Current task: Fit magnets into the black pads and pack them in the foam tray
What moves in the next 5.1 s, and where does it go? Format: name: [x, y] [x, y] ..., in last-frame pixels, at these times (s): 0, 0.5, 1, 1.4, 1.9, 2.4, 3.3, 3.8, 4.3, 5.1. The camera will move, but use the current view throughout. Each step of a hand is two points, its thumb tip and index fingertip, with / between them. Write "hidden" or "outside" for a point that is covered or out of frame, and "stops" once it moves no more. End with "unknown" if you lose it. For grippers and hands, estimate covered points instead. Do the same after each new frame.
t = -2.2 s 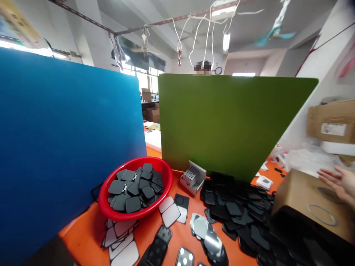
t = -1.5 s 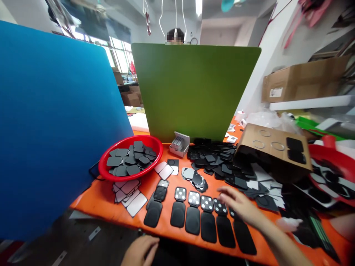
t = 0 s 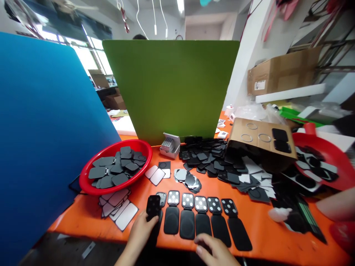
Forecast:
black hinged pad: [152, 217] [139, 220] [182, 251] [186, 247] [188, 239] [188, 250] [186, 244] [188, 247] [187, 248] [182, 257]
silver stick of stacked magnets: [245, 262] [246, 263] outside [230, 263] [201, 232] [201, 241] [202, 240] [202, 244] [196, 246] outside
left hand: [157, 214]/[157, 212] [150, 216]/[152, 213] [195, 252]/[199, 245] [196, 248]/[202, 241] [195, 258]/[198, 224] [196, 262]/[199, 239] [197, 252]/[199, 230] [194, 257]/[200, 234] [192, 235]/[197, 236] outside/[188, 241]
right hand: [199, 247]/[194, 244] outside [245, 252]/[244, 263] outside [204, 235]/[203, 242] [193, 246]/[197, 250] [203, 246]/[199, 249] [203, 252]/[196, 253] [197, 252]/[195, 257] [190, 238]/[189, 255]

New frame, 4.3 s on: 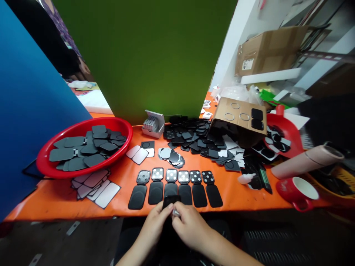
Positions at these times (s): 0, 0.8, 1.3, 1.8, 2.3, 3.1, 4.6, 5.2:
black hinged pad: [169, 214] [166, 224] [162, 223] [162, 220] [168, 240] [157, 220] [159, 220] [164, 234]
silver stick of stacked magnets: [176, 213] [182, 228] [179, 230] [172, 207] [187, 244] [167, 210] [167, 210] [179, 238]
left hand: [173, 204]/[177, 205] [151, 233]/[169, 210] [163, 225]/[171, 210] [165, 212]/[169, 203] [161, 238]/[174, 218] [164, 200]/[164, 208] [163, 212]/[165, 207] [163, 233]/[173, 216]
right hand: [177, 217]/[175, 221] [171, 207]/[170, 220] [175, 203]/[169, 216] [172, 204]/[170, 215] [173, 220]/[175, 233] [170, 205]/[165, 217] [168, 206]/[166, 220] [173, 214]/[170, 228]

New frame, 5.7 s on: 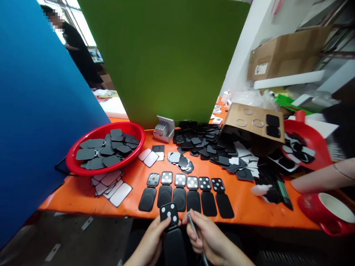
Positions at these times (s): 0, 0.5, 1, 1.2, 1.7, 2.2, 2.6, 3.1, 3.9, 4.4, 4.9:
black hinged pad: [172, 231] [178, 214] [172, 212] [156, 208] [137, 186] [135, 188] stops
black hinged pad: [150, 192] [150, 192] [150, 192] [150, 192] [150, 192] [147, 191] [169, 197] [170, 209] [170, 210] [168, 214] [168, 227]
silver stick of stacked magnets: [196, 236] [179, 214] [177, 215] [177, 215] [175, 215] [179, 205] [172, 193] [176, 204] hidden hidden hidden
left hand: [172, 216]/[179, 211] [173, 231]/[176, 208] [168, 237]/[173, 211] [153, 214]/[152, 200] [141, 189]/[139, 180] [152, 191]/[153, 186] [168, 209]/[169, 189] [169, 219]/[171, 196] [169, 223]/[171, 199] [170, 217]/[171, 202] [166, 235]/[174, 214]
right hand: [191, 209]/[184, 221] [181, 214]/[180, 223] [170, 214]/[173, 223] [167, 206]/[164, 217] [176, 208]/[173, 220] [181, 205]/[177, 212] [175, 195]/[174, 200] [169, 209]/[175, 208] [170, 215]/[172, 219] [174, 204]/[171, 212] [170, 215]/[172, 225]

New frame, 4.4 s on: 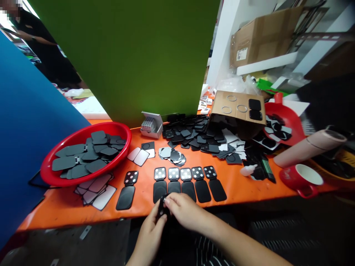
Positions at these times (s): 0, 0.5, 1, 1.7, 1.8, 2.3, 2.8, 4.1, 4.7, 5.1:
black hinged pad: [163, 210] [165, 223] [157, 212] [154, 216] [155, 216] [155, 232] [142, 190] [145, 187] stops
black hinged pad: hidden hidden hidden hidden hidden hidden hidden [70, 176] [173, 200] [180, 194]
silver stick of stacked magnets: hidden hidden [164, 205] [176, 217] [170, 220] [171, 236] [177, 217] [185, 219] [184, 191] [184, 193]
left hand: [165, 212]/[165, 198] [163, 230]/[169, 209] [161, 213]/[164, 204] [154, 209]/[158, 204] [156, 210]/[158, 206] [153, 237]/[159, 222] [141, 177]/[136, 167] [56, 161]/[69, 155] [170, 186]/[175, 183] [179, 205]/[182, 184]
right hand: [167, 199]/[166, 208] [165, 211]/[167, 220] [166, 203]/[167, 215] [168, 197]/[163, 211] [165, 207]/[161, 218] [163, 213]/[160, 225] [172, 194]/[168, 205] [178, 202]/[171, 210] [186, 189]/[183, 193] [185, 193]/[184, 197]

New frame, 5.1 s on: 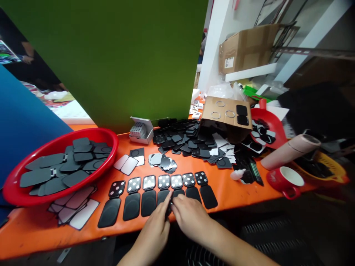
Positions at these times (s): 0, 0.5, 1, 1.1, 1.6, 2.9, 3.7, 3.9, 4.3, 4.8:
black hinged pad: [169, 205] [174, 206] [171, 202] [171, 204] [177, 207] [179, 210] [165, 219] [166, 217] [172, 228] [193, 219]
silver stick of stacked magnets: [173, 205] [173, 208] [173, 210] [173, 214] [181, 218] [189, 202] [183, 223] [178, 223] [188, 238] [211, 232]
left hand: [167, 218]/[171, 194] [174, 219]/[175, 198] [174, 217]/[172, 192] [175, 217]/[171, 193] [178, 220]/[177, 198] [181, 206]/[181, 198] [167, 212]/[169, 207] [168, 210]/[169, 210] [167, 231]/[177, 217] [193, 211]/[196, 203]
right hand: [173, 206]/[173, 209] [172, 213]/[174, 215] [175, 212]/[175, 218] [173, 217]/[175, 220] [174, 220]/[178, 223] [189, 201]/[184, 209] [180, 201]/[173, 214] [173, 210]/[171, 220] [179, 212]/[176, 223] [206, 204]/[201, 217]

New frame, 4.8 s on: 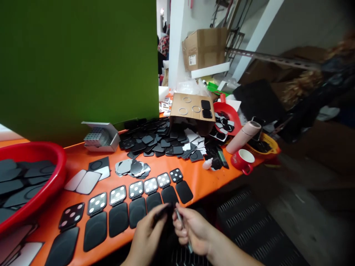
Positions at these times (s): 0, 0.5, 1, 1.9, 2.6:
black hinged pad: [166, 222] [178, 205] [194, 188] [192, 179] [192, 181]
silver stick of stacked magnets: [184, 230] [211, 203] [212, 204] [214, 206] hidden
small white glue bottle: [207, 164] [207, 164] [207, 164] [201, 161] [196, 160]
left hand: [165, 215]/[169, 205] [180, 195]/[180, 191] [194, 180]/[193, 176] [199, 204]/[196, 183] [194, 203]/[195, 184]
right hand: [178, 203]/[174, 218] [209, 194]/[209, 201] [204, 190]/[199, 182] [203, 156]/[200, 157] [193, 157]/[190, 160]

